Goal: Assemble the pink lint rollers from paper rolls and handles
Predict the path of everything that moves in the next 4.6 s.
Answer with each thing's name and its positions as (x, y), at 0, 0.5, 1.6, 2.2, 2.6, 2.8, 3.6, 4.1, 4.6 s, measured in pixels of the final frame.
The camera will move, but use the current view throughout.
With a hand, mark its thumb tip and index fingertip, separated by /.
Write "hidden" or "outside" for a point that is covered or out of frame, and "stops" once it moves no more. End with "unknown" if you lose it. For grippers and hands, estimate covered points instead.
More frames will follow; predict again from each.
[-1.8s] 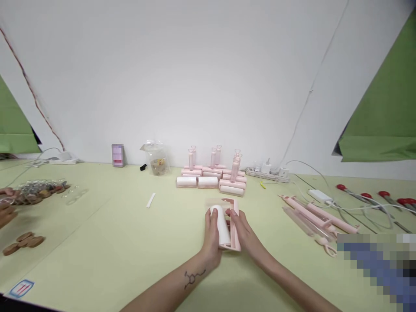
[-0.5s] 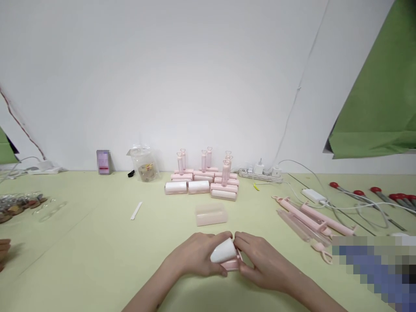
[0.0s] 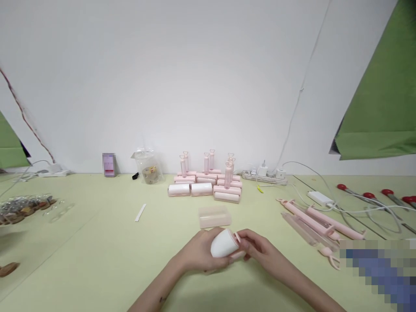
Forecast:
white paper roll: (224, 244) (225, 244) (251, 248) (250, 262) (249, 262) (249, 262) (249, 264) (255, 271) (254, 271)
pink roller frame: (238, 249) (238, 242) (249, 232) (249, 249) (249, 248) (248, 248) (248, 250) (245, 266) (245, 264)
translucent pink roller cover: (214, 218) (214, 218) (251, 261) (250, 268) (249, 269) (249, 268) (249, 270) (256, 278) (254, 279)
clear pink handle tube: (299, 228) (299, 228) (299, 228) (289, 218) (283, 212) (262, 236) (246, 240) (252, 252) (250, 249)
left hand: (233, 258)/(233, 240) (237, 258)/(237, 246) (237, 275)/(231, 243) (235, 274)/(230, 244) (235, 274)/(229, 245) (235, 274)/(230, 244) (237, 274)/(227, 247) (258, 303)/(231, 273) (251, 294)/(231, 270)
right hand: (241, 240)/(232, 241) (239, 244)/(234, 250) (249, 235)/(241, 222) (269, 214)/(269, 214) (280, 218)/(280, 219) (267, 239)/(259, 233) (249, 254)/(254, 241) (249, 254)/(253, 251) (237, 255)/(250, 251)

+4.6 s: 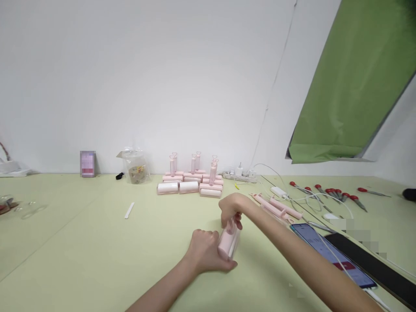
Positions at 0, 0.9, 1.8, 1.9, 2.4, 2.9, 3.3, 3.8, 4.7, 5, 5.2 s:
white paper roll: (233, 245) (224, 245) (222, 243) (222, 243) (223, 244) (223, 239) (229, 245) (229, 244) (221, 244) (216, 244) (215, 240)
pink roller frame: (227, 242) (224, 236) (225, 234) (225, 235) (225, 235) (223, 231) (231, 236) (230, 237) (222, 238) (218, 236) (215, 232)
translucent pink roller cover: (234, 250) (224, 250) (222, 247) (222, 247) (223, 247) (222, 241) (229, 248) (228, 249) (221, 249) (215, 248) (215, 244)
clear pink handle tube: (231, 226) (225, 217) (225, 222) (226, 223) (226, 222) (223, 219) hidden hidden (223, 222) (220, 222) (216, 219)
pink heart-topped handle insert: hidden (269, 223) (228, 192) (229, 193) (229, 192) (228, 191) (228, 199) (229, 202) (225, 202) (223, 205) (219, 201)
left hand: (232, 262)/(216, 249) (230, 224)/(220, 194) (227, 224)/(229, 221) (228, 223)/(228, 222) (225, 225)/(226, 226) (233, 217)/(229, 215) (225, 205)/(227, 213) (227, 207)/(226, 215) (220, 199)/(226, 224) (217, 199)/(226, 213) (190, 190)/(188, 185)
right hand: (222, 232)/(231, 230) (266, 223)/(260, 223) (220, 207)/(223, 207) (221, 207)/(223, 207) (215, 204)/(220, 207) (216, 205)/(205, 215) (215, 213)/(203, 216) (214, 215)/(205, 218) (225, 244)/(217, 207) (230, 257)/(220, 223) (226, 244)/(217, 229)

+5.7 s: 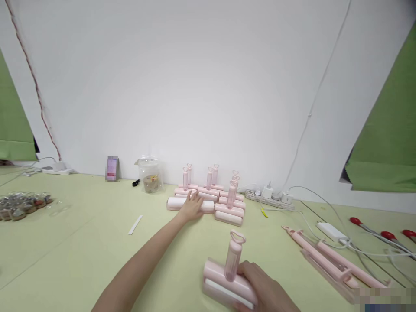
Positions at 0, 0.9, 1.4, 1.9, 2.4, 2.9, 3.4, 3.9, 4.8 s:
white paper roll: (228, 295) (196, 210) (204, 209) stops
pink roller frame: (229, 281) (197, 203) (203, 202) stops
translucent pink roller cover: (226, 301) (196, 214) (204, 212) stops
clear pink handle tube: (232, 262) (195, 192) (204, 190) stops
pink heart-topped handle insert: (237, 239) (192, 181) (205, 178) stops
white paper roll: (204, 205) (178, 258) (198, 253) (256, 256) (263, 264) (256, 271) (245, 288) (247, 287) (248, 282)
translucent pink roller cover: (204, 211) (176, 270) (194, 266) (248, 265) (223, 252) (221, 257) (217, 265) stops
pink roller end cap: hidden hidden hidden hidden (244, 261) (235, 271) (226, 244) (229, 241) hidden
pink roller end cap: hidden hidden hidden hidden (254, 292) (248, 306) outside outside (243, 282)
left hand: (202, 213)/(205, 202) (171, 273)/(172, 240) (192, 244)/(191, 233) (240, 222)/(229, 235) (213, 251)/(207, 230) (238, 279)/(239, 270) (225, 244)/(229, 242) (234, 256)/(233, 241) (246, 294)/(254, 280)
right hand: (247, 304)/(234, 278) (198, 205)/(200, 200) (224, 219)/(214, 214) (249, 241)/(235, 247) (255, 247)/(236, 241) (249, 250)/(233, 246) (235, 263)/(220, 274) (241, 256)/(229, 290) (246, 274)/(238, 237)

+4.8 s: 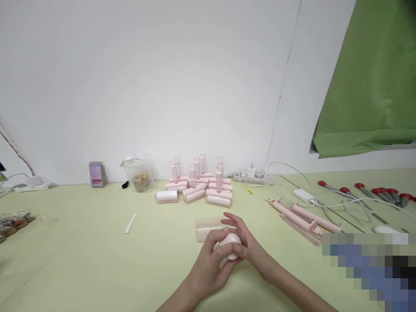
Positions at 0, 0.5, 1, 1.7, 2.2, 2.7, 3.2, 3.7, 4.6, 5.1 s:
white paper roll: (230, 244) (226, 263) (221, 258) (211, 243) (218, 249) (214, 248) (220, 256) (223, 262) (230, 227) (231, 252)
translucent pink roller cover: (208, 230) (208, 230) (208, 230) (208, 230) (208, 230) (208, 230) (208, 230) (208, 230) (208, 235) (228, 264)
pink roller frame: (293, 217) (293, 217) (273, 226) (236, 242) (232, 247) (227, 252) (231, 265) (235, 271) (232, 213) (231, 239)
pink roller end cap: (231, 248) (220, 287) (219, 287) (216, 268) (222, 275) (213, 278) hidden hidden hidden hidden
left hand: (234, 257)/(238, 243) (220, 228)/(234, 235) (220, 229)/(228, 231) (203, 221)/(209, 219) (208, 226)/(215, 223) (228, 244)/(217, 222) (229, 286)/(231, 245) (233, 288)/(232, 257) (211, 245)/(197, 211) (220, 268)/(216, 237)
right hand: (231, 241)/(225, 214) (227, 295)/(218, 221) unknown

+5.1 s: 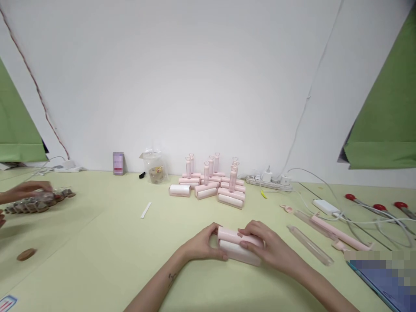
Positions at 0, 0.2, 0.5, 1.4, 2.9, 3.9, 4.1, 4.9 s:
white paper roll: (239, 249) (238, 252) (241, 258) (241, 259) (243, 262) (244, 259) (244, 260) (251, 254)
translucent pink roller cover: (239, 256) (238, 258) (241, 264) (241, 265) (244, 268) (244, 264) (244, 265) (250, 257)
pink roller frame: (240, 237) (237, 240) (240, 245) (242, 246) (246, 252) (249, 251) (248, 252) (253, 244)
clear pink handle tube: (310, 244) (310, 244) (307, 243) (243, 234) (247, 229) (247, 230) (248, 232) (242, 227)
pink heart-topped handle insert: (287, 209) (287, 209) (287, 209) hidden (261, 195) (251, 213) (252, 213) (248, 208)
left hand: (227, 262)/(225, 233) (227, 262)/(225, 234) (227, 268)/(225, 237) (228, 267)/(226, 239) (272, 247)/(247, 205) (263, 248)/(260, 232) (261, 247)/(253, 242) unknown
right hand: (242, 241)/(239, 240) (249, 231)/(245, 228) (289, 230)/(300, 232) (246, 240)/(255, 242) (258, 196)/(249, 194) (247, 219)/(242, 219) (239, 221)/(246, 222) (231, 225)/(224, 230)

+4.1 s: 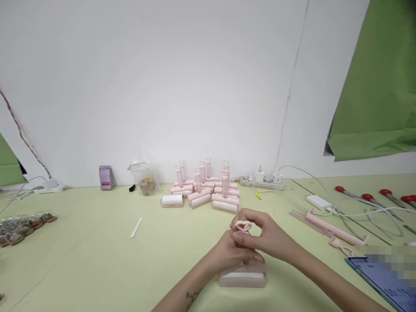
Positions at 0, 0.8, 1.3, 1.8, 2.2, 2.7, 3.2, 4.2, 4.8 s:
white paper roll: (242, 276) (249, 270) (237, 269) (208, 226) (194, 222) (180, 211) stops
translucent pink roller cover: (242, 283) (249, 275) (237, 277) (207, 231) (193, 226) (180, 216) stops
pink roller frame: (246, 267) (250, 259) (236, 258) (208, 219) (194, 216) (181, 205) stops
clear pink handle tube: (243, 245) (237, 240) (234, 237) (206, 205) (192, 202) (178, 195) stops
pink heart-topped handle insert: (244, 227) (240, 219) (233, 215) (206, 190) (191, 188) (184, 185) (177, 182) stops
white paper roll: (172, 199) (172, 199) (172, 199) (173, 200) (166, 200) (181, 183) (243, 270) (261, 253) (250, 281)
translucent pink roller cover: (172, 205) (172, 205) (172, 205) (173, 205) (167, 205) (180, 189) (229, 255) (211, 230) (210, 231)
pink roller end cap: hidden hidden hidden hidden hidden hidden hidden (250, 259) (244, 299)
right hand: (232, 235)/(240, 235) (226, 238)/(219, 245) (251, 273)/(238, 238) (216, 229)/(214, 213) (202, 225)/(199, 215) (213, 206)/(208, 198) (240, 242)/(224, 252) (254, 230)/(239, 228) (237, 250)/(230, 271)

